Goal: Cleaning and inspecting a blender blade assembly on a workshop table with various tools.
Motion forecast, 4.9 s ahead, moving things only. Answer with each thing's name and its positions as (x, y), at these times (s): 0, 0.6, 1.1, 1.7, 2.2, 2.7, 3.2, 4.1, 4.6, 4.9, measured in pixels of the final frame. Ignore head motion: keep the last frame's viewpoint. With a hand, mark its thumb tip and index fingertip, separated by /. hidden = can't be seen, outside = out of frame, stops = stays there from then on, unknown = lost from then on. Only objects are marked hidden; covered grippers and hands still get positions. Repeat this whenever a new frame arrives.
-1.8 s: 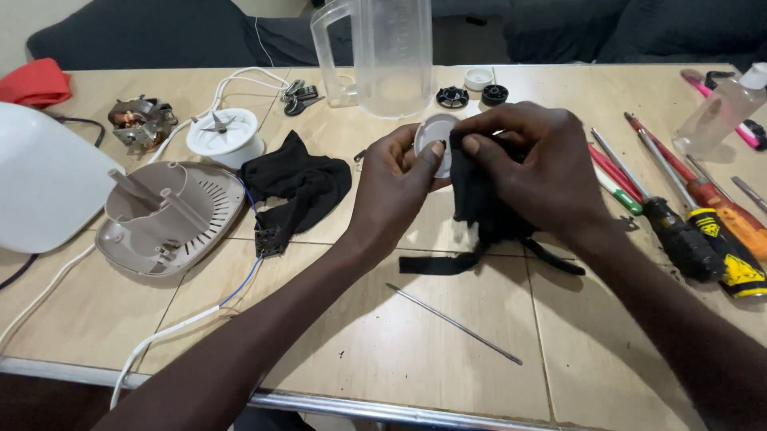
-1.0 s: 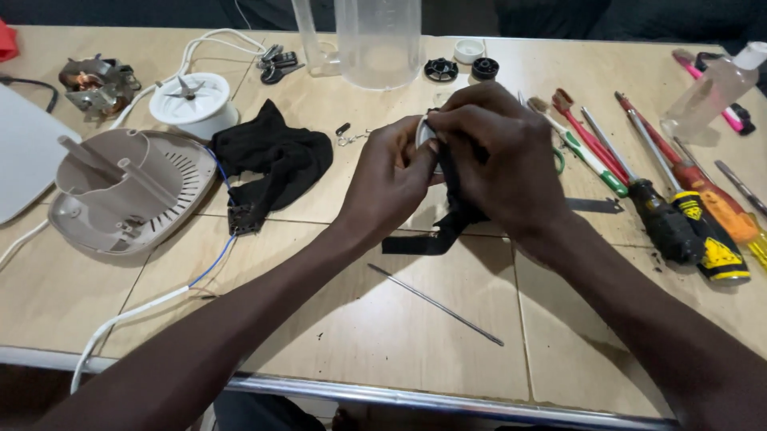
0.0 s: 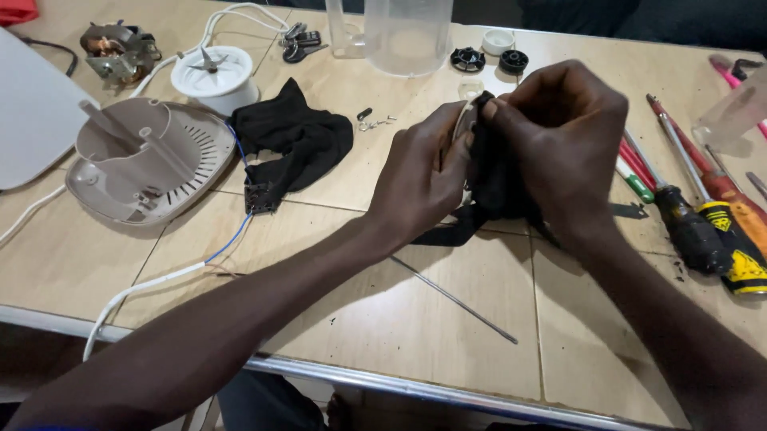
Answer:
round light grey plastic disc: (461, 129) (451, 108) (463, 107) (467, 112) (467, 115) (484, 103) (476, 94) (472, 98) (478, 93) (475, 85)
black cloth with a strap: (494, 177) (471, 180) (480, 190) (487, 177) (486, 185) (498, 175) (504, 163) (489, 173) (489, 173) (482, 166)
left hand: (468, 135)/(477, 136) (449, 123)/(460, 116) (461, 124)/(473, 81) (466, 132)/(480, 93) (475, 132)/(474, 97) (493, 129)/(499, 62) (476, 118)/(495, 54) (471, 109)/(484, 56) (471, 106)/(490, 67) (469, 100)/(487, 53)
right hand: (483, 104)/(511, 99) (461, 124)/(468, 92) (464, 134)/(463, 131) (490, 95)/(497, 100) (472, 129)/(470, 112) (491, 109)/(488, 96) (493, 106)/(485, 103) (480, 103)/(481, 88) (485, 100)/(491, 87) (480, 96)/(485, 69)

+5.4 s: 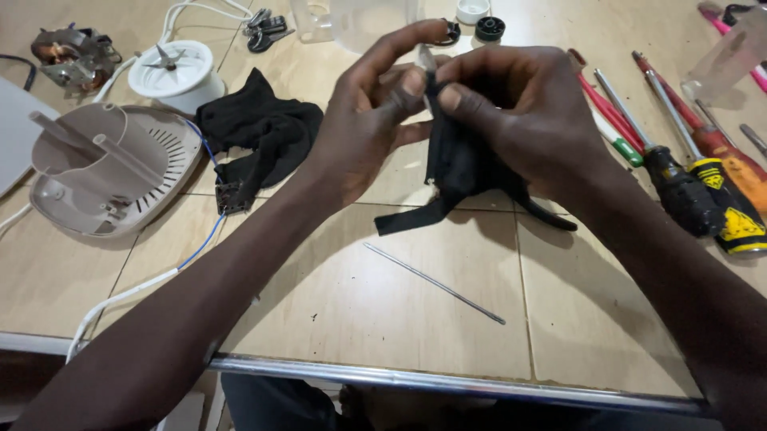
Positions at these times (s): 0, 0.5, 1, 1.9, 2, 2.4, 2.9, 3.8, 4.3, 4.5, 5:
round light grey plastic disc: (428, 72) (420, 88) (431, 85) (433, 75) (429, 72) (416, 52) (435, 86) (403, 111) (401, 114) (412, 120) (410, 124)
black cloth with a strap: (463, 158) (478, 161) (470, 139) (475, 145) (474, 143) (480, 146) (482, 139) (428, 169) (449, 184) (484, 148) (451, 157)
left hand: (421, 79)/(443, 30) (427, 77)/(428, 39) (441, 96)/(450, 66) (428, 83)/(440, 49) (418, 75)/(440, 52) (400, 63)/(421, 37) (426, 76)/(430, 67) (403, 61)/(420, 107) (398, 59)/(407, 114) (400, 59)/(433, 99) (398, 56)/(424, 102)
right hand: (435, 96)/(436, 84) (448, 112)/(440, 108) (452, 73)/(458, 55) (457, 88)/(443, 63) (460, 90)/(447, 65) (484, 67)/(481, 57) (461, 66)/(453, 58) (398, 132)/(398, 99) (416, 151)/(396, 153) (456, 108)/(442, 92) (425, 102)/(430, 93)

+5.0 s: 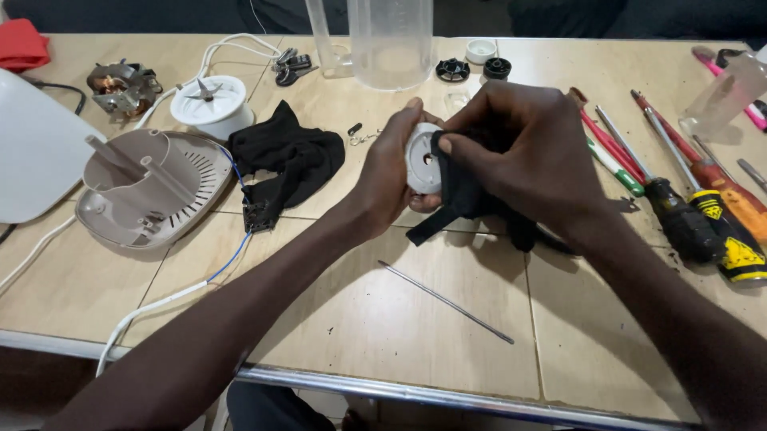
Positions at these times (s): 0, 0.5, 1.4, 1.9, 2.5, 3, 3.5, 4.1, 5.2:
black cloth with a strap: (465, 189) (461, 201) (499, 165) (474, 187) (463, 195) (467, 191) (470, 194) (456, 205) (461, 187)
left hand: (418, 99)/(441, 139) (423, 103)/(437, 144) (419, 90)/(442, 158) (400, 79)/(445, 164) (408, 89)/(457, 167) (400, 86)/(453, 158) (410, 91)/(453, 165) (407, 89)/(436, 164) (419, 97)/(434, 142)
right hand: (442, 140)/(447, 132) (443, 149)/(443, 144) (528, 100)/(509, 122) (442, 140)/(424, 126) (435, 138)/(439, 127) (440, 136)/(437, 127) (439, 140)/(442, 132) (440, 144)/(437, 150) (436, 134)/(440, 130)

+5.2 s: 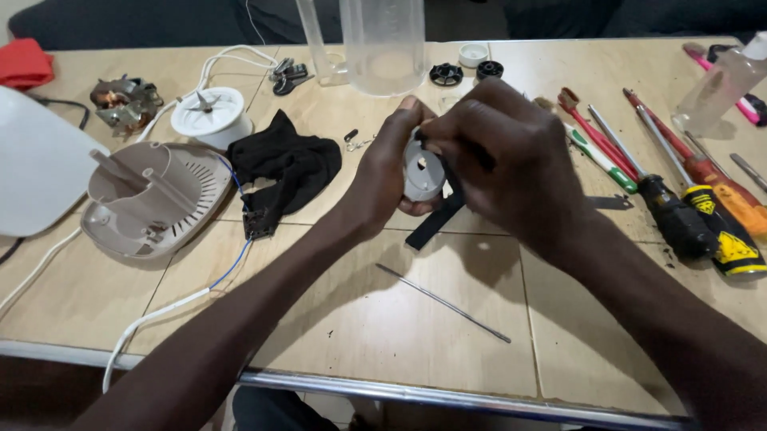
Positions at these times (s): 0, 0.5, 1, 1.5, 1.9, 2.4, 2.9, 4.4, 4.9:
round light grey plastic disc: (422, 165) (394, 131) (392, 145) (393, 143) (388, 143) (407, 139) (401, 152) (422, 168) (420, 170)
black cloth with a strap: (455, 186) (468, 207) (451, 183) (430, 198) (417, 218) (439, 216) (480, 176) (457, 198) (455, 198)
left hand: (413, 99)/(429, 143) (372, 72)/(405, 96) (380, 78)/(424, 117) (376, 100)/(400, 120) (366, 102)/(394, 120) (387, 111)/(414, 131) (369, 77)/(430, 129) (406, 95)/(429, 149) (400, 98)/(435, 148)
right hand: (430, 135)/(433, 130) (436, 160)/(441, 164) (432, 143)/(419, 133) (406, 176)/(410, 165) (390, 186)/(394, 179) (406, 161)/(400, 165) (449, 121)/(445, 112) (438, 148)/(445, 145) (429, 148)/(431, 141)

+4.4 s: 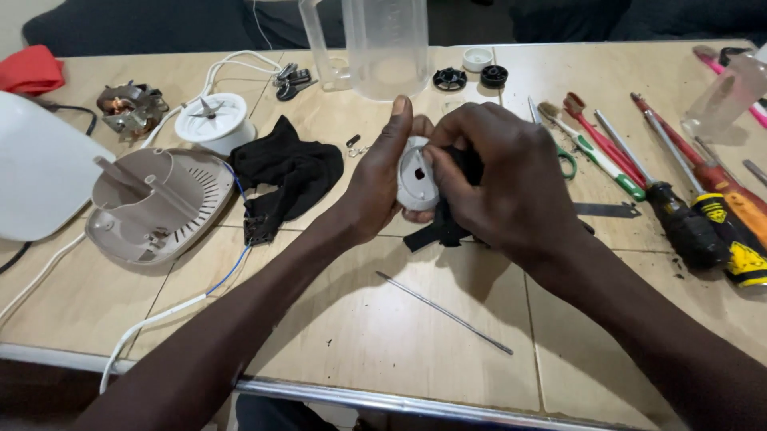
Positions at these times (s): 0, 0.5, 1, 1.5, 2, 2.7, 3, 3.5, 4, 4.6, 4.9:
round light grey plastic disc: (419, 174) (418, 175) (414, 169) (413, 162) (424, 145) (434, 149) (443, 161) (434, 169) (442, 178) stops
black cloth with a strap: (455, 204) (454, 203) (447, 199) (500, 174) (489, 177) (493, 198) (492, 200) (475, 213) (483, 213) stops
left hand: (402, 100)/(427, 154) (397, 102)/(433, 152) (386, 102)/(425, 146) (387, 86)/(446, 153) (432, 140)/(437, 131) (442, 154)/(443, 134) (449, 161)/(453, 147) (432, 170)/(439, 162) (443, 178)/(446, 169) stops
right hand: (436, 152)/(442, 150) (426, 153)/(429, 146) (415, 163)/(420, 155) (490, 137)/(480, 116) (485, 111)/(516, 131) (455, 129)/(453, 127) (459, 125)/(471, 119) (443, 158)/(428, 146) (452, 164)/(446, 157) (453, 154)/(452, 146) (453, 153)/(453, 146)

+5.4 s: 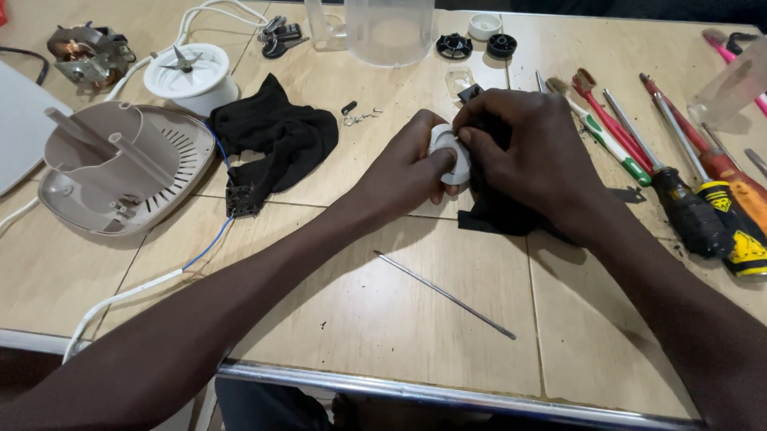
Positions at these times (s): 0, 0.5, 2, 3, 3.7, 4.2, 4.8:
round light grey plastic disc: (448, 154) (448, 154) (443, 155) (440, 132) (435, 105) (445, 105) (447, 139)
black cloth with a strap: (494, 198) (493, 197) (488, 201) (490, 196) (494, 202) (536, 100) (488, 175)
left hand: (449, 152)/(454, 145) (448, 155)/(454, 144) (448, 147)/(449, 144) (450, 124)/(450, 118) (434, 115)/(442, 83) (436, 134)/(457, 79) (462, 152)/(484, 118)
right hand: (466, 135)/(454, 128) (456, 137)/(456, 123) (452, 138)/(457, 138) (459, 124)/(454, 105) (448, 139)/(434, 125) (553, 25)/outside (461, 116)/(445, 108)

